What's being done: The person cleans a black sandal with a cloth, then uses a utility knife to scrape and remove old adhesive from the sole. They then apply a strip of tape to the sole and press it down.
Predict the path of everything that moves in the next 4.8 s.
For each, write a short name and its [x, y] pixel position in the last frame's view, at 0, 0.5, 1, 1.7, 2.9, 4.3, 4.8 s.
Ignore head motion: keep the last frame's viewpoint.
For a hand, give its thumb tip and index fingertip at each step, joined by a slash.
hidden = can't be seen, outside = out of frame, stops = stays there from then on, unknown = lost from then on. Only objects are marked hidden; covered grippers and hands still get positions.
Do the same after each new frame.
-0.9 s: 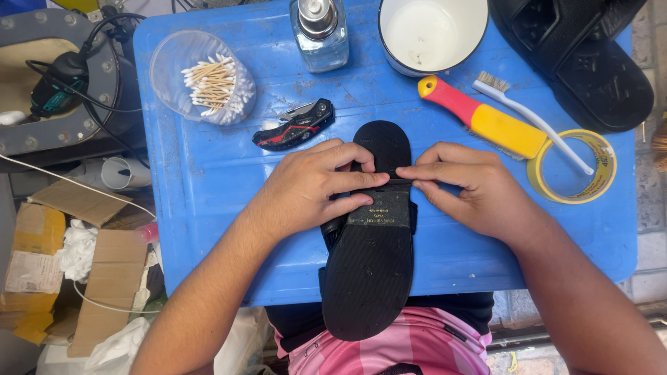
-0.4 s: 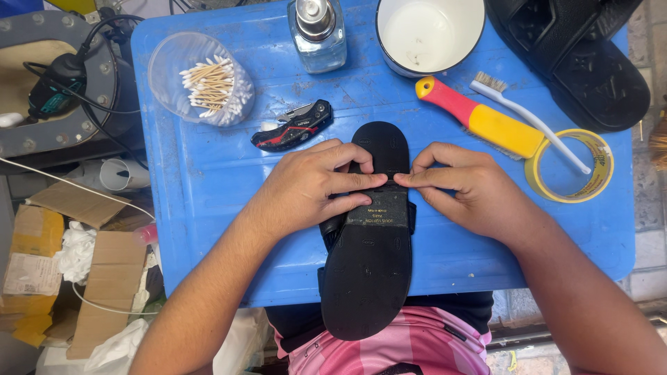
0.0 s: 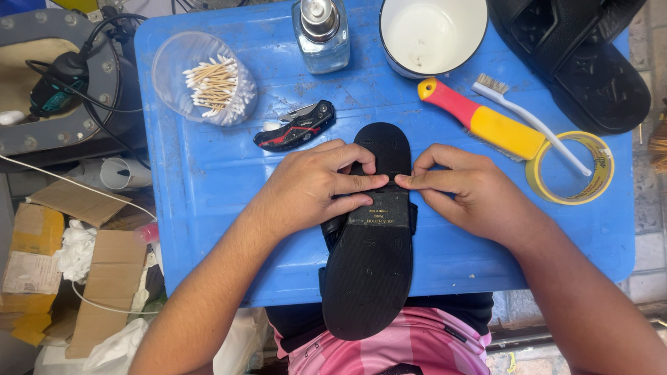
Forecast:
left hand: [370, 205]/[387, 184] [369, 205]/[387, 185] [367, 205]/[388, 186] [364, 206]/[388, 186] [369, 206]/[383, 196] [441, 291]/[449, 276] [442, 285]/[449, 271]
right hand: [417, 194]/[396, 179] [414, 195]/[394, 181] [413, 195]/[393, 181] [413, 195]/[396, 186] [418, 207]/[401, 205] [471, 287]/[478, 274] [467, 282]/[474, 269]

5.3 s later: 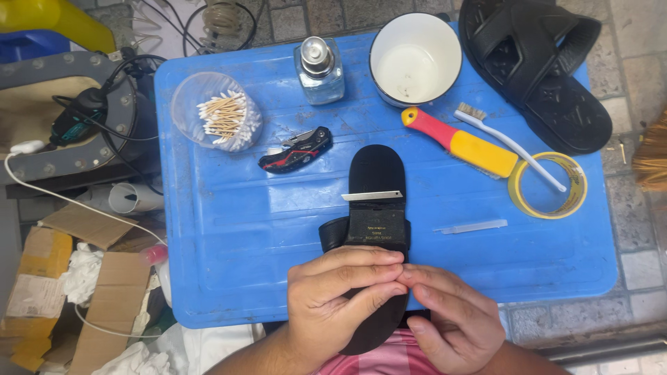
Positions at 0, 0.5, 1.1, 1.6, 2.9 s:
left hand: [400, 287]/[395, 267] [366, 238]/[368, 223] [347, 197]/[345, 183] unknown
right hand: [413, 316]/[422, 284] [383, 279]/[389, 240] [366, 239]/[361, 197] [364, 239]/[362, 200] [372, 208]/[380, 190]

